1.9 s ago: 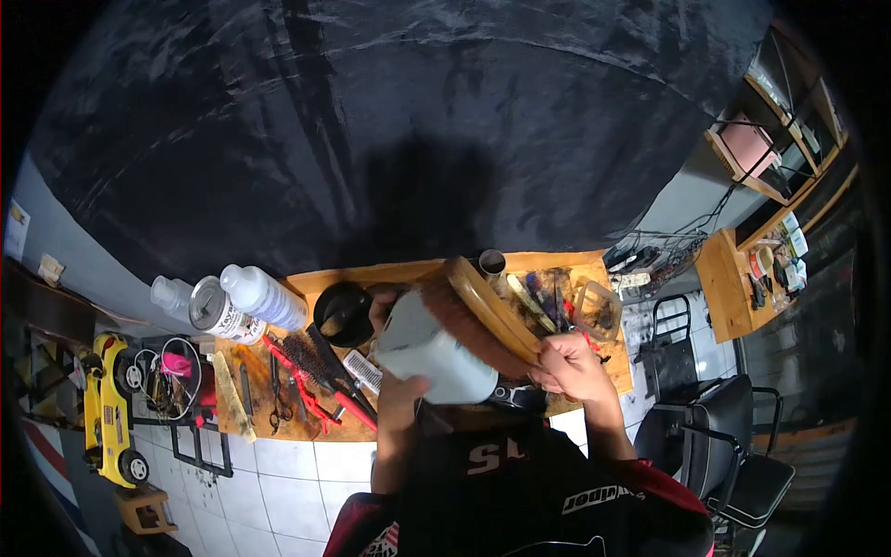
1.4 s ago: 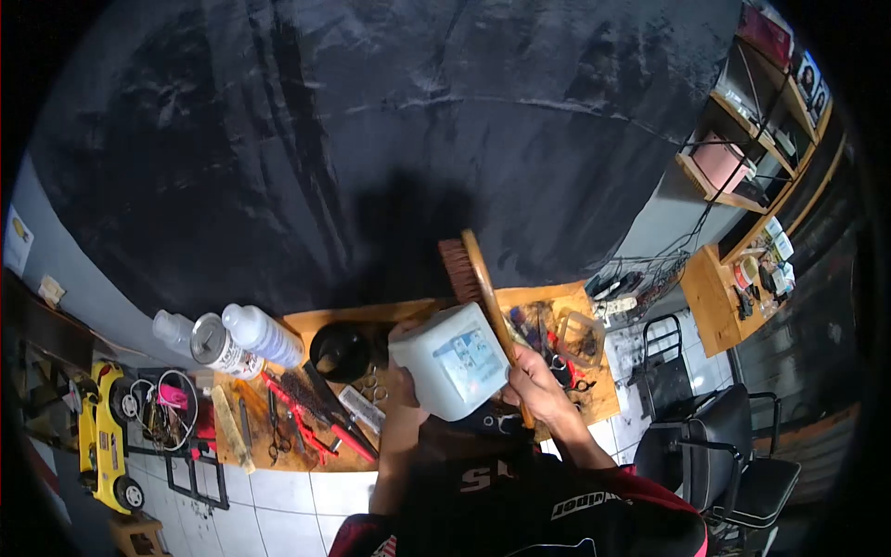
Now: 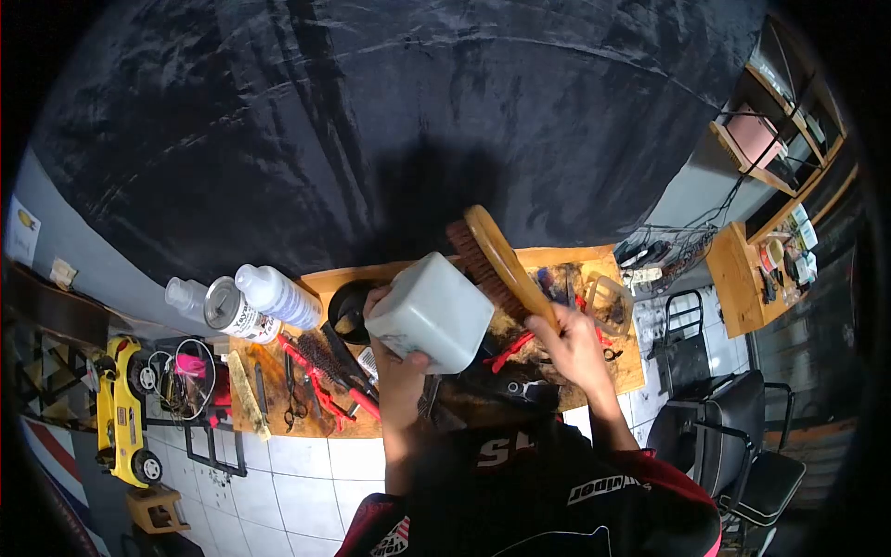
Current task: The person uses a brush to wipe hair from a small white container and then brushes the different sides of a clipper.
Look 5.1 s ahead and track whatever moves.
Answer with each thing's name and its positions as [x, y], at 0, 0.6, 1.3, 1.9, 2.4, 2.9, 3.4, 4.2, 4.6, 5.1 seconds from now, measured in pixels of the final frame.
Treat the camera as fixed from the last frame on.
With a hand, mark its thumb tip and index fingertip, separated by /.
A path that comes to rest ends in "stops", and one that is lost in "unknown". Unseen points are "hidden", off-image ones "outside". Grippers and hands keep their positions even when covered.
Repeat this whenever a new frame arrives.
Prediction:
white square plastic container: [430, 313] [427, 309] [414, 331] [412, 353] [411, 342] [429, 334] [423, 340] [422, 328] [445, 351] [451, 335]
wooden brush with brown bristles: [501, 267] [503, 267] [478, 309] [460, 322] [465, 323] [484, 297] [475, 307] [494, 289] [476, 290] [494, 287]
left hand: [425, 359]/[387, 285] [382, 346]/[375, 292] [379, 359]/[375, 309] [373, 368]/[394, 319] [394, 367]/[397, 318] [388, 335]/[383, 287] [376, 353]/[400, 294] [368, 332]/[392, 279] [424, 389]/[420, 291] [474, 373]/[409, 294]
right hand: [527, 323]/[534, 319] [531, 326]/[535, 323] [515, 362]/[516, 371] [512, 364]/[522, 369] [513, 372]/[525, 367] [519, 347]/[524, 372] [521, 349]/[527, 375] [526, 328]/[527, 361] [514, 337]/[519, 363] [529, 339]/[542, 327]

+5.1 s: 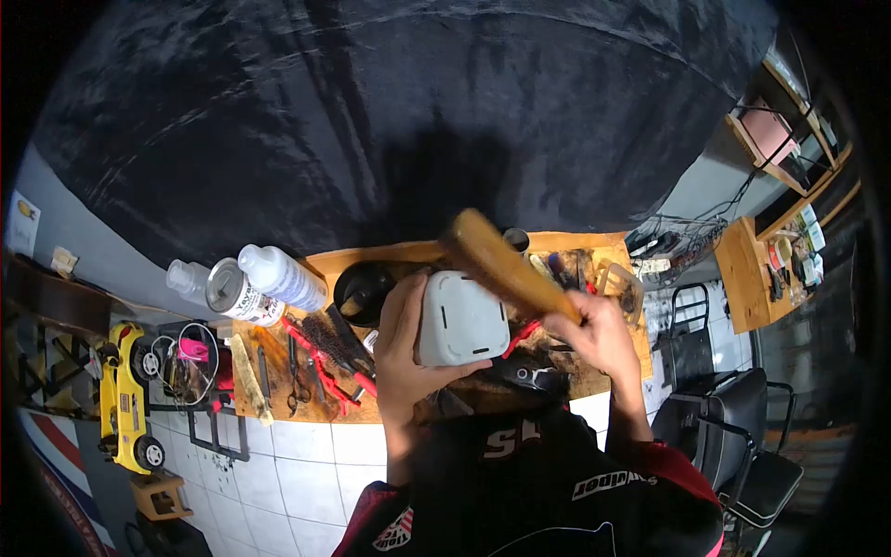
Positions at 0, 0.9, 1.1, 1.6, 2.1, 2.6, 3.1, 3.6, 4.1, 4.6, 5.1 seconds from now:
white square plastic container: [462, 319] [479, 306] [471, 317] [439, 319] [429, 308] [458, 279] [425, 283] stops
wooden brush with brown bristles: [507, 270] [495, 351] [536, 242] [519, 247] [500, 261] [471, 331] [454, 352] [449, 354] [458, 363] [455, 366] [468, 365]
left hand: [485, 358]/[420, 275] [487, 343]/[442, 272] [490, 354]/[431, 274] [483, 356]/[396, 285] [471, 342]/[374, 279] [485, 349]/[394, 278] [418, 320]/[368, 285] [383, 309]/[374, 276] [388, 316]/[408, 276] [364, 309]/[429, 261] [372, 306]/[431, 270]
right hand: [542, 324]/[554, 313] [552, 378]/[563, 352] [568, 302]/[586, 301] [550, 308]/[564, 306] [532, 323]/[548, 318] [523, 367]/[542, 341] [507, 379]/[527, 347] [504, 375]/[526, 345] [510, 375]/[535, 346] stops

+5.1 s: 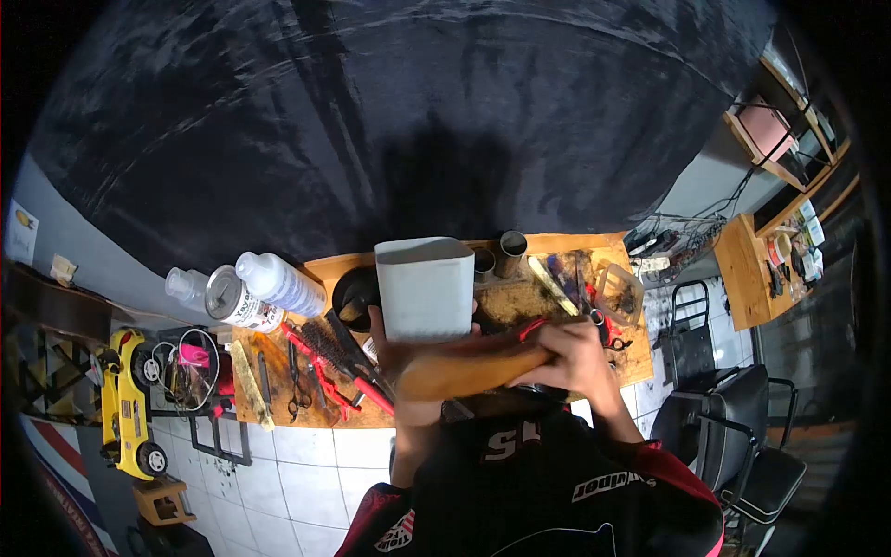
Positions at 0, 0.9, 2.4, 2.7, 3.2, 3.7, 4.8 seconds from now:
white square plastic container: [425, 290] [412, 296] [475, 372] [474, 356] [507, 305] [557, 302] [602, 271]
wooden brush with brown bristles: [468, 369] [511, 254] [501, 264] [507, 294] [589, 240] [677, 272] [709, 300]
translucent square plastic divider lid: [618, 294] [618, 294] [618, 294] [618, 294] [618, 294] [618, 294] [675, 314]
left hand: [370, 312]/[429, 276] [358, 324]/[416, 281] [432, 322]/[487, 309] [426, 316]/[453, 309] [513, 347]/[473, 263] [583, 339]/[553, 268] [630, 298]/[619, 251]
right hand: [512, 379]/[535, 347] [529, 320]/[561, 312] [537, 319]/[541, 327] [553, 343]/[555, 340] [605, 299]/[589, 314] [654, 306]/[663, 321] [687, 337]/[692, 336]

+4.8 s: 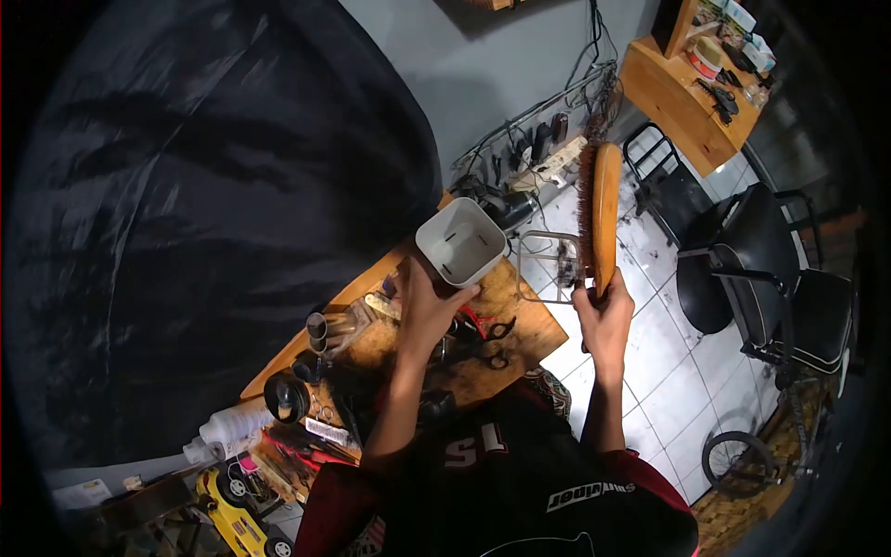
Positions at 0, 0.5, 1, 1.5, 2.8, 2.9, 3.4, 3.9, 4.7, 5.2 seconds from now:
white square plastic container: [461, 244] [440, 249] [463, 226] stops
wooden brush with brown bristles: [600, 217] [604, 227] [385, 297] [355, 343] [377, 374] [379, 354] [372, 390] [368, 376] [377, 405] [375, 414]
translucent square plastic divider lid: [550, 267] [544, 288] [397, 387] [351, 404] [328, 427] [335, 417] [343, 402] [337, 411] [305, 424] [307, 416]
left hand: [475, 285]/[433, 241] [453, 298]/[399, 255] [330, 382]/[368, 351] [306, 418]/[326, 376] [286, 451]/[298, 398] [289, 438]/[300, 392] [293, 429]/[307, 380] [287, 433]/[304, 386] [268, 460]/[265, 397] [284, 455]/[270, 397]
right hand: [582, 287]/[592, 279] [581, 306]/[588, 288] [431, 377]/[421, 351] [397, 387]/[394, 359] [415, 402]/[407, 368] [414, 394]/[409, 361] [415, 416]/[398, 390] [413, 402]/[402, 381] [415, 421]/[397, 392] [412, 420]/[397, 391]

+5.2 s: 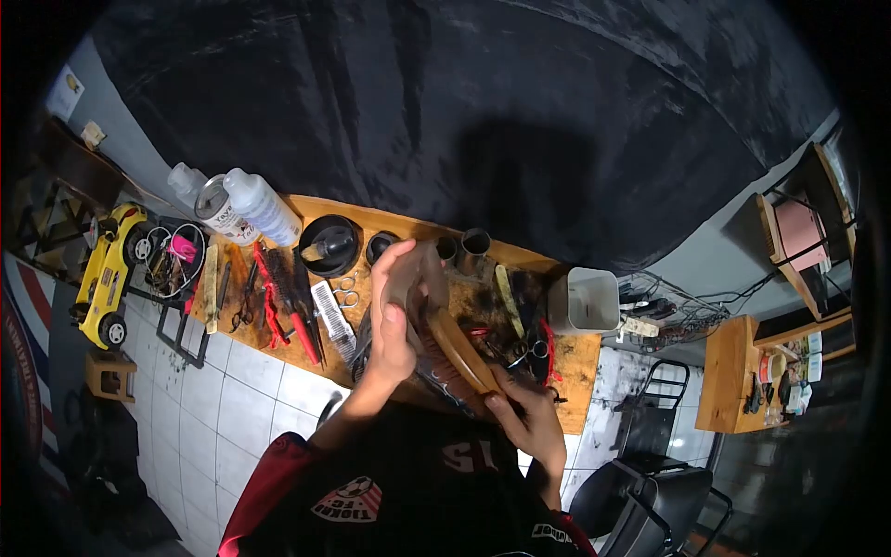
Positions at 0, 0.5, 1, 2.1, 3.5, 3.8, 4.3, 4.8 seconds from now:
wooden brush with brown bristles: [455, 356] [466, 343] [499, 321] [488, 346] [478, 340] [496, 339] [506, 340] [509, 318]
translucent square plastic divider lid: [416, 297] [431, 291] [442, 296] [452, 318] [452, 316] [445, 304] [449, 303] [465, 324]
left hand: [392, 308]/[404, 241] [426, 335]/[422, 250] [417, 326]/[445, 256] [419, 293]/[474, 272] [434, 288]/[472, 267] [411, 276]/[454, 255] [410, 287]/[455, 253] [438, 293]/[478, 274]
right hand: [492, 392]/[497, 359] [498, 385]/[495, 353] [503, 378]/[511, 344] [493, 392]/[508, 353] [494, 391]/[503, 354] [508, 385]/[519, 353] [512, 388]/[526, 353] [514, 363]/[535, 330]

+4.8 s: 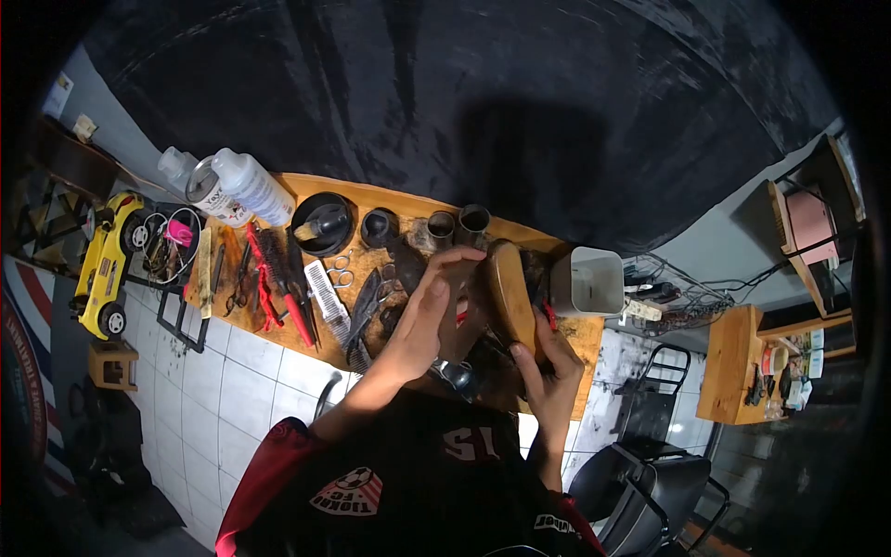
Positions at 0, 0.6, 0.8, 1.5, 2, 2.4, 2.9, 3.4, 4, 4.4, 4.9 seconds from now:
wooden brush with brown bristles: [508, 299] [498, 306] [467, 322] [499, 310] [496, 315] [482, 312] [479, 307] [457, 335] [447, 346] [504, 296] [493, 292]
translucent square plastic divider lid: [461, 306] [445, 299] [421, 285] [453, 292] [452, 293] [429, 288] [430, 285] [423, 276] [393, 292] [417, 290] [450, 307]
left hand: [431, 273]/[475, 252] [414, 263]/[460, 243] [371, 255]/[432, 225] [464, 359]/[447, 235] [452, 323]/[449, 231] [425, 339]/[427, 230] [402, 319]/[428, 224] [378, 316]/[416, 216] [344, 350]/[391, 228] [362, 318]/[405, 220] [407, 274]/[449, 247]
right hand: [513, 347]/[536, 312] [503, 360]/[522, 324] [487, 371]/[499, 336] [516, 346]/[495, 320] [517, 351]/[492, 326] [503, 354]/[491, 313] [491, 360]/[497, 311] [486, 380]/[479, 336] [480, 395]/[479, 349] [508, 352]/[532, 308] [499, 346]/[520, 304]

